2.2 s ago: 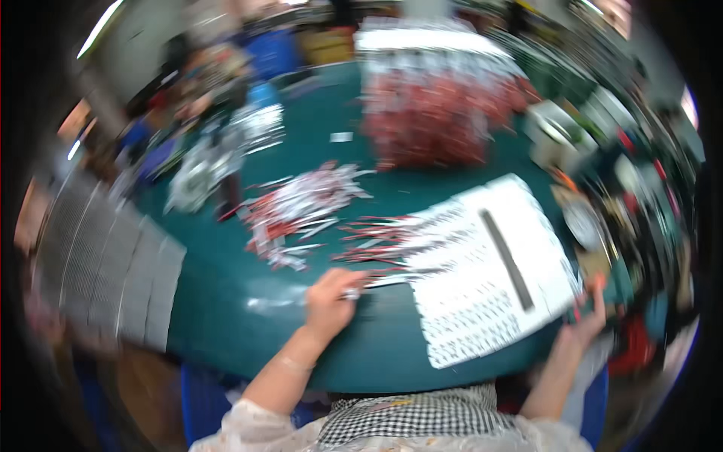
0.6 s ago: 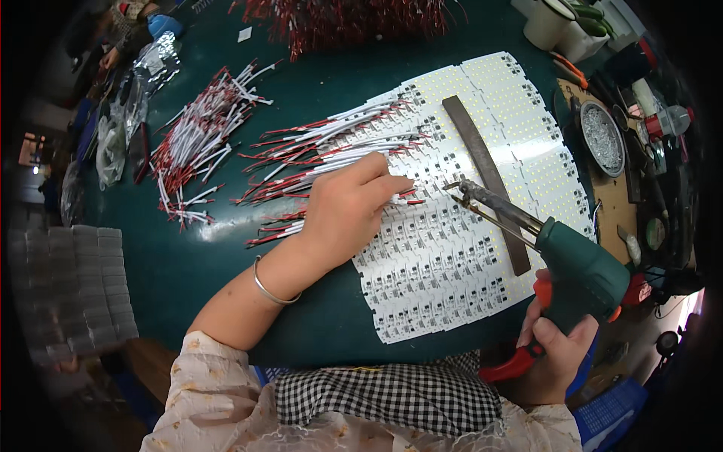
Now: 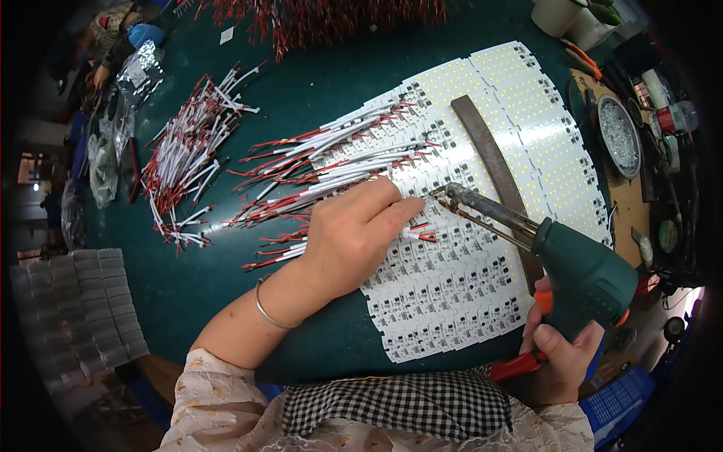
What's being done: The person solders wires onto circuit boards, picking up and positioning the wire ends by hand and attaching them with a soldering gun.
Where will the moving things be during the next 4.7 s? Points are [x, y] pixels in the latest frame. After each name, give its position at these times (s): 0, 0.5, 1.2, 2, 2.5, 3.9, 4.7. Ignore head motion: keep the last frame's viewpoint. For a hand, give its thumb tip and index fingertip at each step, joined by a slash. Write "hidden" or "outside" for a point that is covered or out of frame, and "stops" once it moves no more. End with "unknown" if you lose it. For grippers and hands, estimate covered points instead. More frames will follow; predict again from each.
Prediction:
green soldering gun: [567, 257] [557, 252] [580, 261] [567, 273] [546, 284] [595, 262] [564, 255]
left hand: [394, 218]/[410, 205] [378, 216]/[415, 202] [370, 212]/[413, 202] [383, 213]/[419, 206] [393, 220]/[413, 208] [390, 205]/[426, 192] [398, 207]/[425, 194]
right hand: [537, 328]/[551, 275] [524, 323]/[540, 278] [557, 332]/[567, 276] [532, 350]/[551, 288] [514, 347]/[536, 299] [568, 331]/[578, 275] [529, 327]/[546, 274]

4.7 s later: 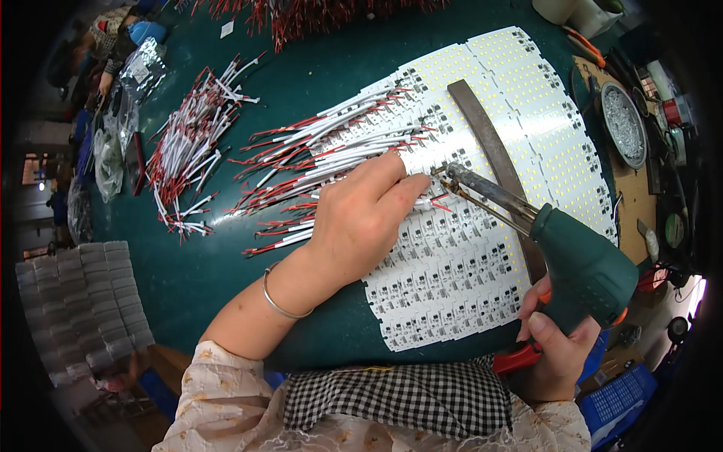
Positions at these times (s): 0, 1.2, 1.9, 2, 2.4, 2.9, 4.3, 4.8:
green soldering gun: [566, 244] [576, 263] [549, 272] [548, 272] [573, 265] [546, 270] [612, 250] [593, 244]
small bunch of red and white wires: [356, 219] [355, 214] [354, 214] [354, 213] [353, 215] [353, 217] [361, 189] [367, 204]
left hand: [396, 193]/[422, 179] [391, 192]/[430, 186] [401, 194]/[423, 189] [389, 189]/[426, 186] [389, 190]/[427, 187] [399, 195]/[424, 189] [417, 172]/[423, 162] [404, 183]/[436, 174]
right hand: [528, 318]/[547, 264] [544, 332]/[560, 279] [512, 339]/[530, 295] [511, 339]/[525, 305] [529, 337]/[550, 288] [510, 339]/[521, 316] [572, 328]/[589, 264] [555, 324]/[578, 254]

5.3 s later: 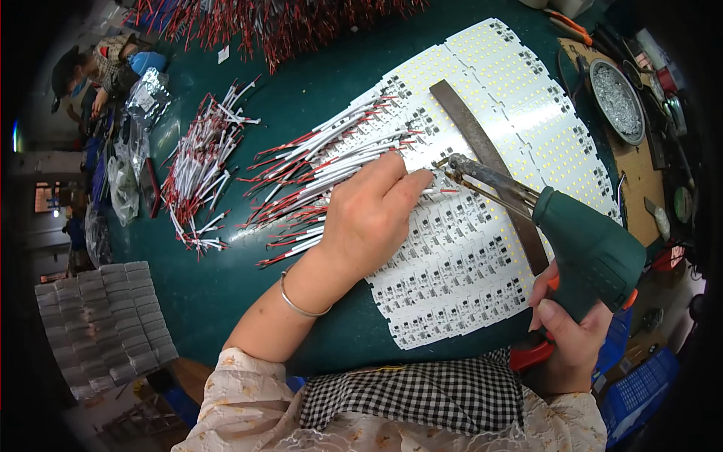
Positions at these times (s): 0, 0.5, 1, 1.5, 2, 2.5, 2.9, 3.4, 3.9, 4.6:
green soldering gun: [571, 227] [566, 230] [599, 237] [576, 251] [556, 262] [612, 241] [617, 230] [604, 229] [594, 224] [593, 203]
small bunch of red and white wires: [367, 208] [367, 208] [368, 203] [365, 211] [367, 213] [370, 210] [366, 178] [369, 184] [371, 185] [419, 262]
left hand: [399, 188]/[426, 173] [399, 190]/[426, 173] [398, 187]/[426, 174] [399, 191]/[431, 183] [402, 197]/[431, 183] [407, 197]/[432, 185] [404, 178]/[432, 145] [401, 176]/[431, 159] [410, 170]/[429, 163] [439, 268]/[490, 259]
right hand: [540, 307]/[557, 247] [525, 312]/[543, 258] [564, 317]/[583, 254] [542, 323]/[559, 268] [522, 329]/[543, 278] [576, 316]/[594, 255] [580, 314]/[596, 247] [575, 306]/[583, 247] [567, 305]/[583, 241] [548, 287]/[563, 223]

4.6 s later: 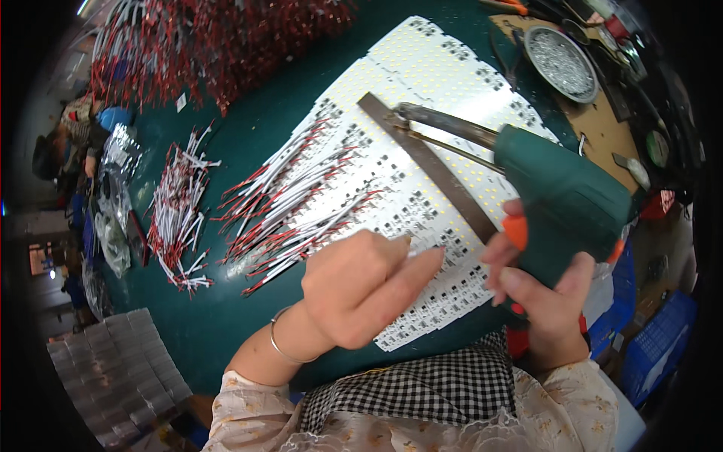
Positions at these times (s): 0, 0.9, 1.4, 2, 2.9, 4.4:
green soldering gun: [540, 175] [506, 175] [512, 171] [509, 182] [535, 201] [553, 198]
small bunch of red and white wires: [367, 269] [389, 281] [386, 280] [383, 276] [325, 211] [326, 209]
left hand: [391, 270]/[432, 254] [421, 300]/[454, 288] [418, 303]/[448, 290] [410, 295]/[445, 275] [368, 189]/[372, 176] [366, 186]/[375, 175]
right hand: [504, 271]/[514, 202] [470, 272]/[469, 231] [487, 269]/[483, 210] [471, 273]/[482, 209] [510, 288]/[521, 220] [527, 282]/[541, 224]

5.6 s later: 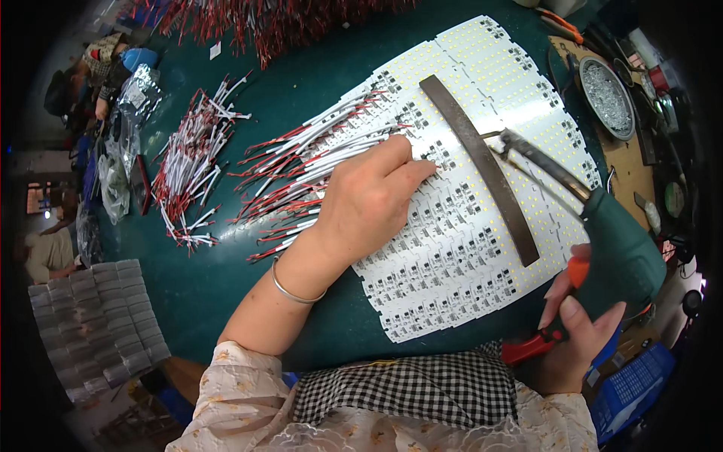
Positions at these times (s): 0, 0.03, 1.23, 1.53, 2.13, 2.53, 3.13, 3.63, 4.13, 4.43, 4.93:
green soldering gun: [610, 229] [618, 227] [652, 181] [645, 190] [636, 174] [623, 184] [610, 197] [422, 222] [500, 193] [487, 215] [501, 228]
thick bunch of red and white wires: hidden hidden [170, 186] [181, 171] [123, 230] [169, 258] [174, 283] [227, 339] [209, 359] [327, 328] [346, 322]
left hand: [407, 178]/[430, 168] [407, 179]/[430, 169] [193, 188]/[180, 182] [208, 161]/[190, 155] [121, 215]/[124, 217] [159, 235]/[146, 223] [146, 245]/[146, 235] [188, 303]/[171, 301] [205, 303]/[190, 294] [374, 321]/[369, 318] [380, 313]/[399, 296]
right hand: [570, 301]/[583, 247] [580, 299]/[592, 244] [619, 236]/[624, 212] [601, 258]/[615, 215] [595, 241]/[603, 208] [585, 259]/[598, 214] [562, 273]/[583, 209] [380, 319]/[401, 246] [445, 275]/[465, 222] [431, 293]/[448, 244] [444, 288]/[473, 244]

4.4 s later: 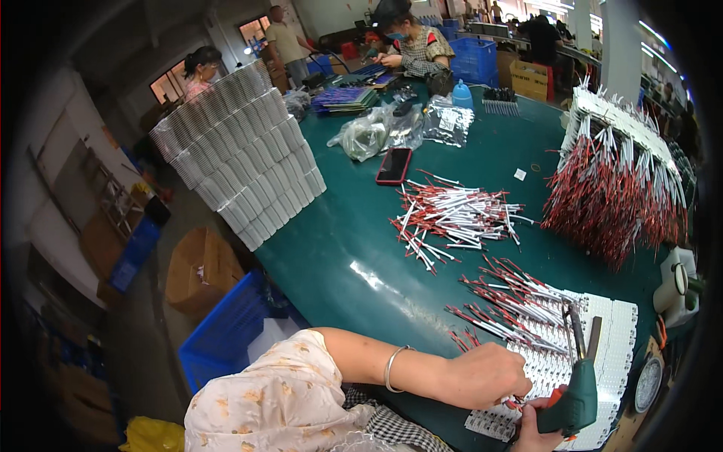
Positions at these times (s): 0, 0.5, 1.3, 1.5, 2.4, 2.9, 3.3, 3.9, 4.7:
green soldering gun: [581, 384] [571, 401] [569, 441] [563, 442] [539, 428] [548, 431] [549, 438] [533, 439] [561, 435]
thick bunch of red and white wires: [491, 379] [491, 386] [471, 343] [464, 348] stops
left hand: [502, 397]/[506, 392] [497, 398]/[521, 394] [474, 351]/[498, 354] [471, 355]/[492, 358] [474, 361]/[496, 359] stops
right hand: [524, 408]/[553, 389] [520, 415]/[555, 400] outside/[554, 444] outside/[544, 445] [499, 450]/[520, 435] [502, 451]/[525, 439] outside/[530, 443] outside/[510, 450] outside/[538, 446]

